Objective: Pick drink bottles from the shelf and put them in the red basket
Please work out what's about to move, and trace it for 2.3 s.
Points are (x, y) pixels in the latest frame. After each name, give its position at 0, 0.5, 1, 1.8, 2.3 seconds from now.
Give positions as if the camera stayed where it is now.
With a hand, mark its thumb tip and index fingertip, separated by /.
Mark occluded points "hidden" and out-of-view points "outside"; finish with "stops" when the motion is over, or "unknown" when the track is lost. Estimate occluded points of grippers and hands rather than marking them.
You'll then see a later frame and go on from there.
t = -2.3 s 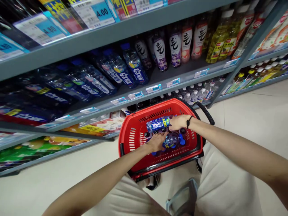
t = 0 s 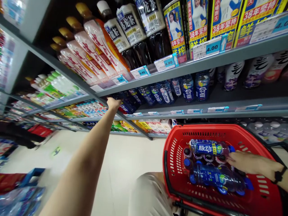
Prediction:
large blue-capped peach Mizone drink bottle: (123, 104) (128, 104) (134, 104) (203, 158) (208, 159)
right hand: (227, 159)/(233, 165) (226, 160)/(231, 164) (230, 157)/(235, 165) (213, 155)/(200, 156) (218, 150)/(205, 150)

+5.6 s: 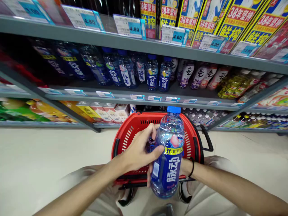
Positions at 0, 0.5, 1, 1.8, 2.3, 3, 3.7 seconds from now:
large blue-capped peach Mizone drink bottle: (168, 154) (163, 144) (167, 143) (160, 136) (175, 139) (172, 145) (169, 155)
left hand: (164, 147)/(154, 142) (167, 144)/(152, 132) (169, 140)/(153, 136) (167, 135)/(149, 136) (170, 141)/(156, 147) (171, 152)/(160, 136) (177, 162)/(172, 140)

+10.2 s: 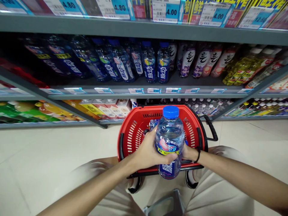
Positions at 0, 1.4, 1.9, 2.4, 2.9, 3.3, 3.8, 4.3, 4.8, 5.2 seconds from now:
large blue-capped peach Mizone drink bottle: (170, 144) (166, 114) (156, 119) (157, 118) (157, 121) (159, 124) (155, 118) (145, 127) (153, 128) (154, 129)
left hand: (175, 156)/(173, 131) (156, 113)/(158, 103) (155, 115)/(159, 118) (163, 117)/(161, 111) (160, 118)/(159, 113) (162, 118)/(161, 115) (148, 105)/(155, 108) (123, 96)/(152, 102) (136, 98)/(160, 105) (137, 98)/(161, 105)
right hand: (171, 131)/(158, 138) (176, 120)/(159, 126) (168, 120)/(154, 130) (160, 138)/(159, 126) (162, 133)/(158, 126) (163, 127)/(161, 127) (159, 137)/(164, 118) (162, 130)/(156, 131) (164, 133)/(157, 135) (167, 134)/(160, 135)

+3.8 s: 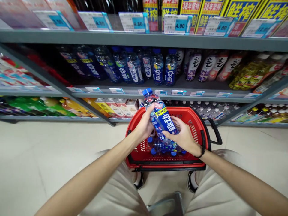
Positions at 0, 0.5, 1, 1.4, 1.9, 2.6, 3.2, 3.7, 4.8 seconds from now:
large blue-capped peach Mizone drink bottle: (161, 116) (152, 123) (159, 124) (160, 125) (161, 124) (161, 125) (161, 125) (161, 125) (171, 129)
left hand: (155, 104)/(161, 107) (136, 94)/(159, 101) (146, 96)/(166, 104) (147, 97)/(167, 105) (147, 97)/(167, 104) (146, 98)/(167, 105) (147, 98)/(166, 105) (147, 98)/(166, 107) (185, 139)/(177, 127)
right hand: (163, 133)/(169, 117) (167, 126)/(161, 128) (168, 129)/(162, 131) (171, 130)/(165, 131) (171, 129)/(164, 132) (172, 130)/(166, 130) (172, 129)/(163, 129) (171, 128)/(163, 128) (188, 124)/(187, 123)

